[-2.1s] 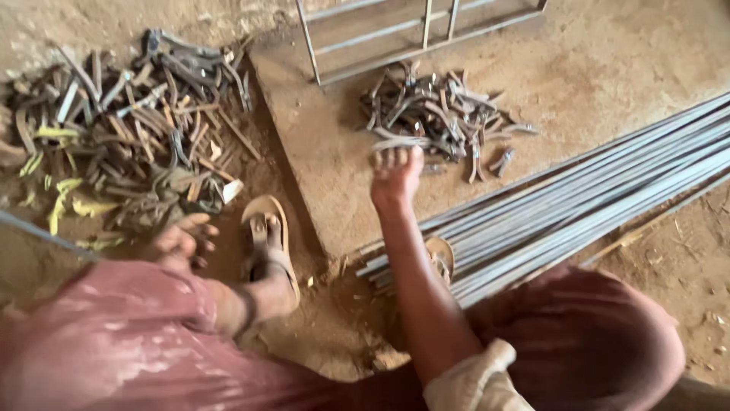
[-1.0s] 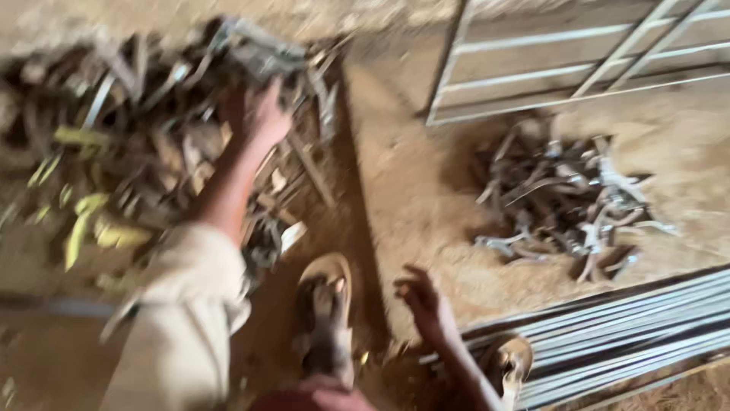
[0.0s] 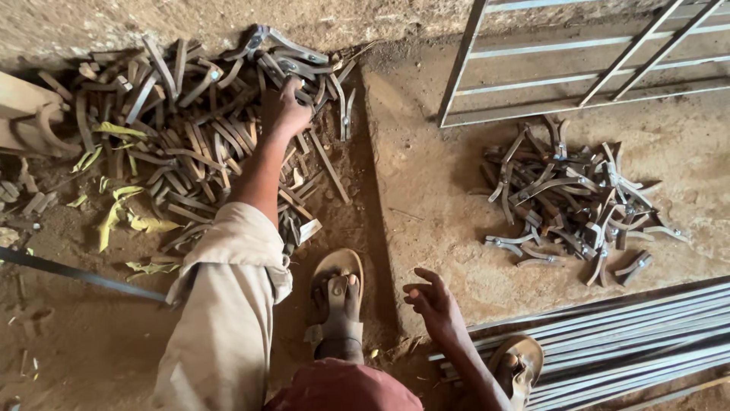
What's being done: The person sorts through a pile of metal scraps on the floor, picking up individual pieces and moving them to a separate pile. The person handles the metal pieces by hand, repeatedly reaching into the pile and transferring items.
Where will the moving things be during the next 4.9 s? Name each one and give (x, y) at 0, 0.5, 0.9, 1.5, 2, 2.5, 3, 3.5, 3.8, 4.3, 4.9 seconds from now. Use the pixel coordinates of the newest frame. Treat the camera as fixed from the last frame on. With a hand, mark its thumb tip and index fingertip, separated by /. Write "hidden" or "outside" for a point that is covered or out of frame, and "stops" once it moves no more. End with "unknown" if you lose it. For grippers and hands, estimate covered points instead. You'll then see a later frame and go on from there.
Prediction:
welded curved metal piece: (287, 78) (305, 136) (455, 298) (588, 242) (588, 242) hidden hidden hidden hidden hidden hidden
welded forked metal piece: (253, 40) (253, 40) (253, 40) (261, 49) (374, 214) (583, 239) (566, 231) (566, 231) (566, 231) hidden hidden
welded curved steel piece: (299, 49) (299, 49) (299, 49) (299, 49) (299, 49) (299, 49) (301, 62) (310, 90) (432, 275) (578, 240) hidden
dark welded metal piece: hidden hidden hidden hidden hidden hidden (291, 78) (291, 78) (291, 78) (305, 71) (357, 138)
left hand: (296, 117)/(296, 84) (319, 142)/(313, 150) (393, 228)/(389, 192) (279, 70)/(248, 39) (389, 204)/(381, 199) (331, 151)/(319, 143) (287, 51)/(246, 28) (313, 87)/(318, 102) (430, 257)/(425, 256) (299, 83)/(303, 59) (347, 138)/(349, 143)
right hand: (413, 292)/(417, 273) (419, 283)/(416, 266) (475, 269)/(461, 266) (477, 260)/(490, 240) (441, 284)/(456, 250) (564, 262)/(550, 258) (437, 270)/(441, 249) (436, 278)/(443, 251) (421, 300)/(434, 265) (497, 267)/(506, 250) (435, 278)/(444, 249)

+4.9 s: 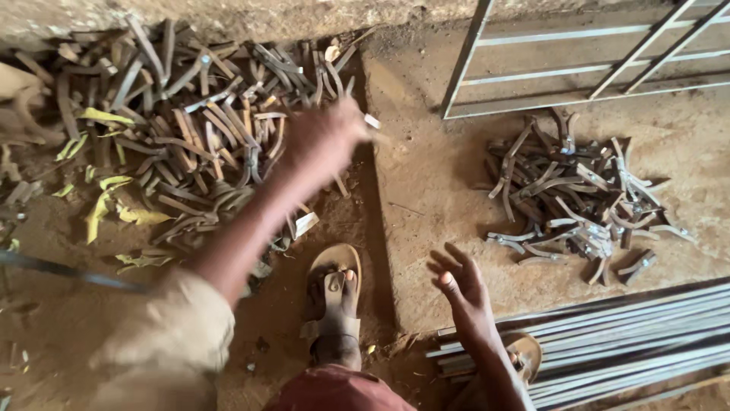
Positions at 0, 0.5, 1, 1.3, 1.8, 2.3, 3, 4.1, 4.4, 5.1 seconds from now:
dark welded metal piece: (365, 123) (570, 250) (559, 240) (559, 240) hidden hidden hidden hidden hidden hidden
short welded metal piece: hidden hidden (315, 105) (429, 263) (566, 219) (566, 219) hidden hidden hidden hidden
slender welded metal piece: (350, 97) (350, 97) (350, 97) (350, 97) (350, 97) (343, 91) (343, 102) (561, 235) (570, 230) hidden
short bent metal piece: hidden hidden hidden hidden hidden hidden hidden (277, 81) (281, 80) (384, 189)
left hand: (353, 122)/(356, 127) (344, 116)/(337, 121) (324, 114)/(319, 128) (409, 263)/(404, 258) (329, 145)/(316, 135) (353, 115)/(341, 110) (336, 91)/(335, 84) (346, 228)/(336, 212) (291, 116)/(283, 101) (381, 212)/(382, 208)
right hand: (442, 272)/(451, 241) (550, 263)/(532, 248) (453, 265)/(449, 245) (455, 263)/(434, 256) (537, 249)/(535, 232) (454, 258)/(454, 240) (456, 269)/(459, 247) (527, 258)/(522, 238) (438, 283)/(438, 259) (458, 264)/(435, 250)

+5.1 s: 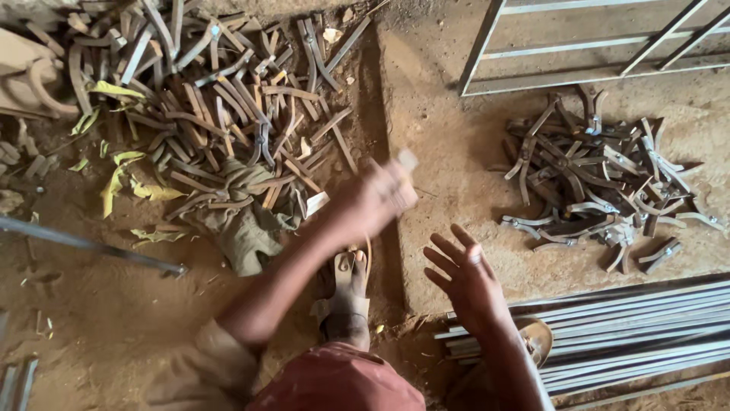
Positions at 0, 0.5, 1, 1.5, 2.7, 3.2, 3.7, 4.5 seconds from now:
short bent metal piece: (403, 166) (597, 215) hidden hidden hidden hidden hidden hidden
gray forked metal piece: (316, 55) (316, 55) (325, 63) (467, 276) (638, 153) (638, 153) (638, 153) hidden
rusty welded metal piece: hidden hidden hidden hidden (235, 36) (223, 42) (419, 224) hidden
left hand: (398, 192)/(399, 188) (327, 71)/(312, 76) (324, 89)/(316, 98) (435, 258)/(428, 251) (243, 41)/(219, 14) (227, 54)/(202, 17) (421, 227)/(411, 226) (291, 149)/(276, 136)
right hand: (475, 247)/(451, 232) (586, 241)/(577, 224) (476, 242)/(479, 221) (495, 256)/(476, 250) (464, 232)/(465, 213) (457, 239)/(460, 219) (444, 267)/(446, 233) (457, 261)/(453, 239)

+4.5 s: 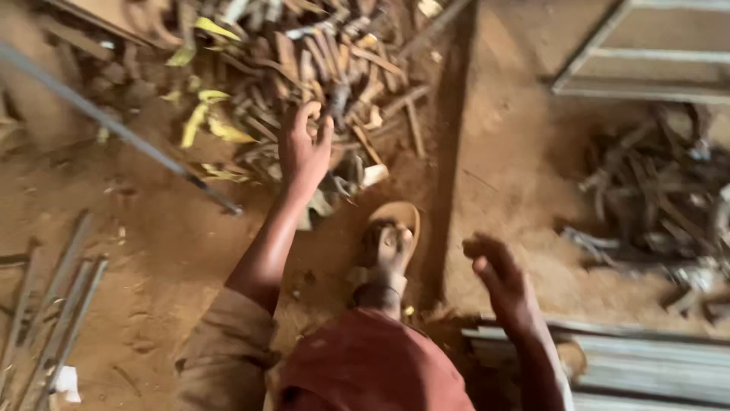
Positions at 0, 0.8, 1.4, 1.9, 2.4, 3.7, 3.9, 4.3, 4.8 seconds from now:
long rusty forked metal piece: hidden hidden (486, 237) (630, 200) (630, 200) hidden hidden hidden hidden
shiny welded bent metal piece: (338, 100) (338, 100) (338, 100) (338, 100) (310, 114) (325, 132) stops
long V-shaped metal piece: hidden hidden hidden hidden hidden hidden (216, 16) (373, 182) (610, 202)
right hand: (473, 262)/(472, 240) (434, 258)/(437, 237) (494, 248)/(480, 238) (502, 245)/(506, 222) (451, 254)/(458, 227) (445, 252)/(451, 226) (445, 249)/(451, 225) (439, 244)/(438, 219) (582, 246)/(570, 230)

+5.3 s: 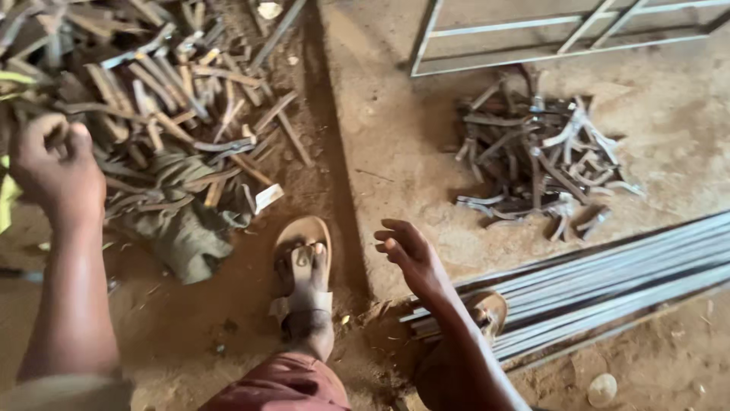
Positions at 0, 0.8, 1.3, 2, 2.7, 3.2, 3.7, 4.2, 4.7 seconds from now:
brown forked metal piece: hidden hidden hidden (182, 87) (390, 222) (397, 249) (541, 165) stops
rusty curved metal piece: hidden hidden hidden hidden (369, 262) (370, 273) (357, 260) (363, 263) (463, 224)
right hand: (391, 245)/(386, 228) (381, 240)/(378, 223) (382, 242)/(381, 223) (378, 246)/(382, 216) (417, 251)/(423, 229) (431, 251)/(421, 250) (475, 236)/(473, 221) (382, 276)/(388, 257) (496, 217)/(475, 211)

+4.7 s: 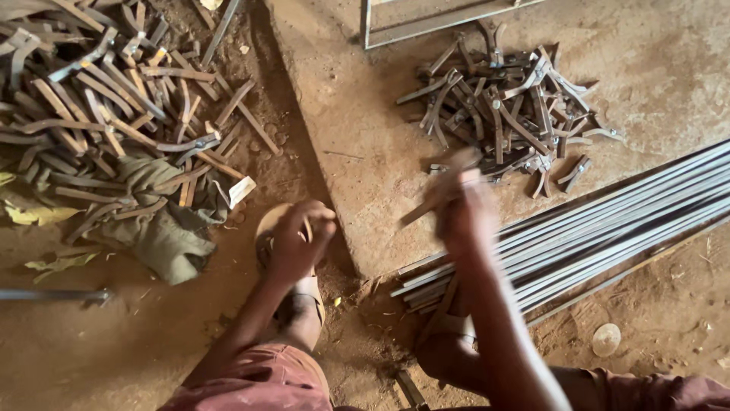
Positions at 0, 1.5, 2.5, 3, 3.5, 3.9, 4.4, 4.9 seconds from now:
rusty curved metal piece: (443, 194) (463, 122) (463, 122) (463, 122) (463, 122) (463, 122) (463, 122) hidden
gray bent metal bar: hidden (31, 69) (505, 138) hidden hidden hidden hidden hidden
gray V-shaped metal piece: hidden hidden hidden hidden hidden hidden (37, 39) outside
left hand: (335, 227)/(327, 213) (32, 86)/(14, 83) (247, 162)/(234, 153) (9, 72)/outside outside (39, 66)/(16, 46) (27, 48)/(36, 35) outside
right hand: (461, 178)/(441, 175) (350, 215)/(350, 191) (474, 160)/(468, 145) (358, 210)/(356, 188) (355, 209)/(353, 188) (351, 214)/(349, 195) (346, 210)/(345, 189) (377, 201)/(376, 181)

